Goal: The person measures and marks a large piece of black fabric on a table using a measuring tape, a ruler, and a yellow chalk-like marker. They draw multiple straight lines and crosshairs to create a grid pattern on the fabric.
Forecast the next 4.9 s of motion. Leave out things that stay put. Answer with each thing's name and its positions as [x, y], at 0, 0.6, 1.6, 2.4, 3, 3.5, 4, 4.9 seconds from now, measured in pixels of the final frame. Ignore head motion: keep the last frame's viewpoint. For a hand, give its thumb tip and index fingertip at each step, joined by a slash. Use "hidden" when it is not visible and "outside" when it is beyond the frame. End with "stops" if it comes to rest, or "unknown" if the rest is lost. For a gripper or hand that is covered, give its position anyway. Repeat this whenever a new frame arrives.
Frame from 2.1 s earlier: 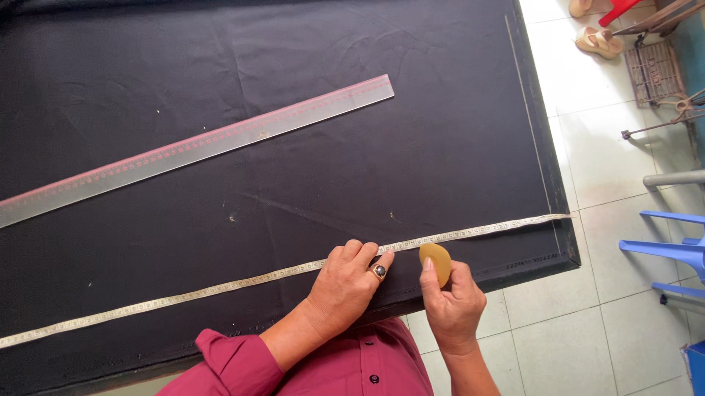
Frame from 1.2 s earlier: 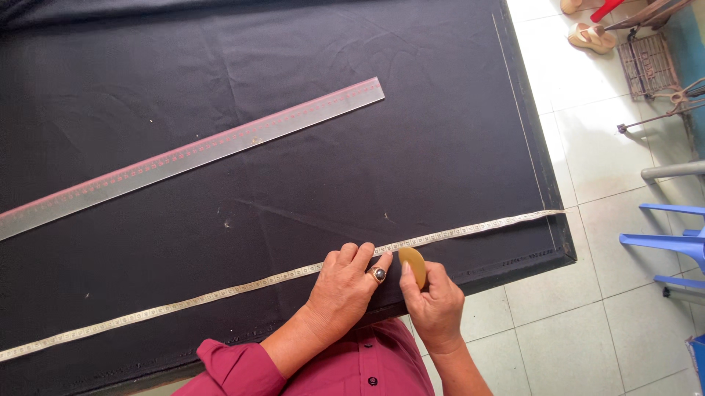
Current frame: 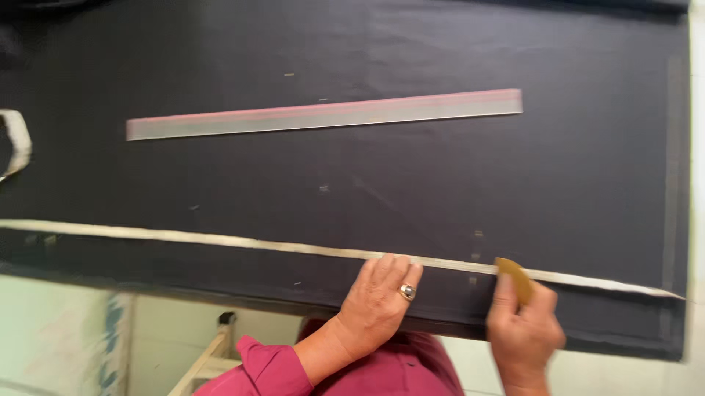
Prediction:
yellow tailor's chalk: [514, 279] [362, 277] [342, 228] [383, 328] [559, 383] [474, 366] stops
clear ruler with red edge: [325, 116] [325, 116] [325, 116] [325, 116] [367, 174] [465, 216] [451, 212] [452, 218]
measuring tape: [319, 250] [258, 242] [258, 246] [216, 4] [233, 24] stops
left hand: [405, 281]/[415, 262] [289, 267]/[305, 246] [299, 254]/[312, 243] [336, 76]/[338, 55] [380, 180]/[394, 177] [450, 257]/[465, 193] [452, 252]/[464, 190] [453, 267]/[466, 188]
right hand: [506, 279]/[525, 282] [359, 279]/[367, 278] [333, 233]/[344, 245] [375, 326]/[371, 335] [540, 376]/[554, 370] [473, 367]/[469, 358] [470, 364]/[468, 357] [481, 365]/[478, 363]

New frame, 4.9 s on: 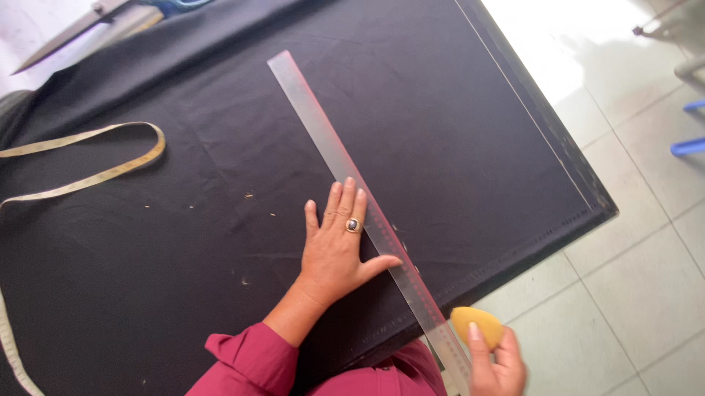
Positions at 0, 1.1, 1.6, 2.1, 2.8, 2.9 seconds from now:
yellow tailor's chalk: [477, 327] [345, 118] [476, 323] [423, 336] [321, 363] [319, 354]
clear ruler with red edge: [372, 220] [357, 184] [364, 202] [322, 237] [251, 296] [252, 297]
left hand: [399, 263]/[361, 192] [401, 258]/[361, 187] [387, 268]/[347, 207] [183, 345]/[147, 313] [276, 335]/[236, 272] [276, 335]/[236, 273]
right hand: [478, 325]/[478, 323] [342, 124]/[364, 130] [476, 328]/[473, 325] unknown

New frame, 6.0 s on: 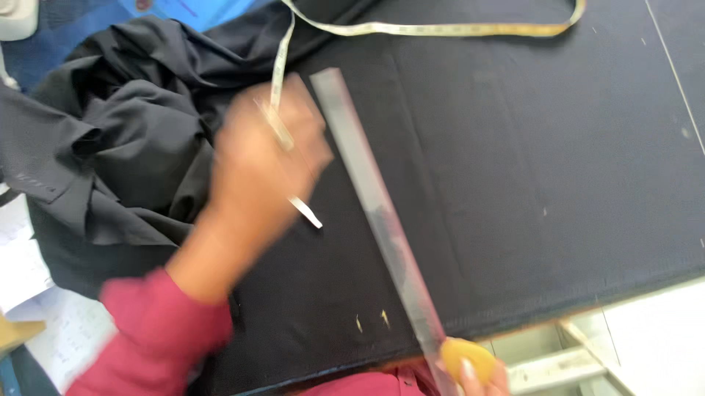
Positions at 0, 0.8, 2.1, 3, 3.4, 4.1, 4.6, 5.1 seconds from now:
yellow tailor's chalk: [468, 360] [398, 281] [389, 269] [384, 261] [381, 258] [381, 258] [382, 255] [357, 172]
clear ruler with red edge: [389, 236] [347, 255] [346, 260] [342, 267] [342, 261] [342, 261] [343, 258] [333, 229]
measuring tape: [386, 29] [255, 122] stops
left hand: [307, 125]/[289, 118] [356, 274]/[340, 208] [338, 318]/[323, 269] [350, 291]/[332, 217] [351, 292]/[330, 217] [351, 290]/[331, 217] [353, 288]/[333, 214] [352, 286]/[327, 211]
right hand: [454, 360]/[454, 348] [399, 281]/[399, 282] [387, 270]/[385, 267] [381, 259]/[382, 257] [379, 257]/[378, 256] [378, 257]/[379, 256] [380, 254]/[379, 254] [358, 176]/[367, 192]

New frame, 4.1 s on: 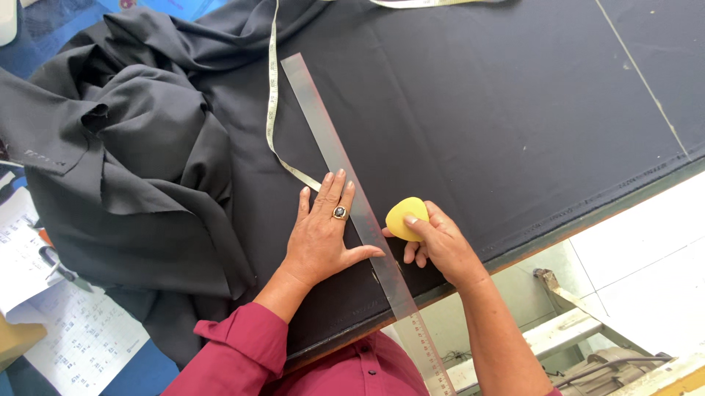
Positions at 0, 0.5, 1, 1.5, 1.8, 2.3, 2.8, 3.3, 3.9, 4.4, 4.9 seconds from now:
yellow tailor's chalk: [408, 218] [408, 215] [376, 131] [315, 53] [358, 144] [440, 264] [384, 197] stops
clear ruler with red edge: [369, 228] [369, 225] [356, 197] [345, 179] [352, 189] [370, 214] [358, 221] stops
right hand: [405, 215]/[404, 217] [406, 213]/[404, 216] [377, 134]/[388, 149] [316, 61]/[326, 69] [361, 155]/[376, 154] [441, 272]/[456, 282] [382, 199]/[381, 200] stops

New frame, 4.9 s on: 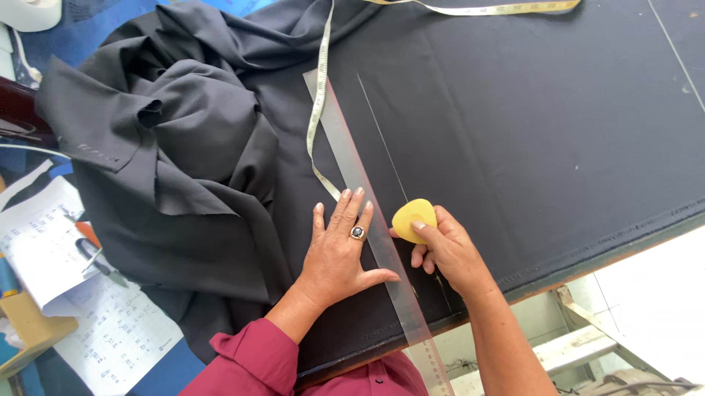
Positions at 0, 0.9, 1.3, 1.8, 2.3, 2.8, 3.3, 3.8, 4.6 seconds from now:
yellow tailor's chalk: [414, 220] [358, 92] [339, 67] [423, 294] [452, 340] [624, 312] outside outside outside
clear ruler with red edge: [381, 242] [370, 217] [371, 208] [375, 238] [375, 236] [623, 154] outside outside outside
left hand: [397, 282]/[371, 206] [399, 279]/[367, 204] [401, 275]/[369, 200] [396, 280]/[365, 207] [390, 248]/[367, 202] [494, 211]/[494, 204] outside outside outside
right hand: [414, 220]/[411, 220] [359, 101]/[365, 111] [341, 79]/[355, 86] [419, 301]/[440, 302] [453, 343]/[454, 327] [628, 313]/[617, 294] outside outside outside

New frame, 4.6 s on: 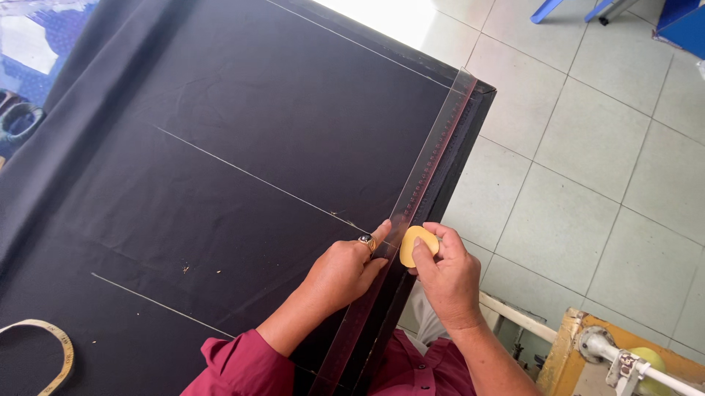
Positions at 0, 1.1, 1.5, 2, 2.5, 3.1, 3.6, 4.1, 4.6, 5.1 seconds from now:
yellow tailor's chalk: [418, 245] [413, 238] [411, 242] [379, 324] [362, 242] [448, 2] [261, 94] [343, 263] [327, 262] [327, 262]
clear ruler with red edge: [392, 234] [387, 234] [386, 235] [386, 234] [180, 238] [175, 295] [172, 289] outside outside outside
left hand: [383, 263]/[388, 223] [371, 265]/[379, 223] [371, 265]/[379, 223] [373, 263]/[378, 217] [187, 258]/[186, 245] [320, 236]/[262, 258] [219, 318]/[192, 327] outside [262, 329]/[207, 370] [252, 335]/[198, 378]
right hand: [423, 244]/[428, 229] [420, 239]/[424, 221] [419, 241]/[422, 224] [386, 314]/[383, 293] [364, 245]/[354, 238] [452, 8]/[432, 7] [268, 100]/[273, 97] [344, 255]/[325, 243] [5, 277]/outside [125, 105]/[122, 116]

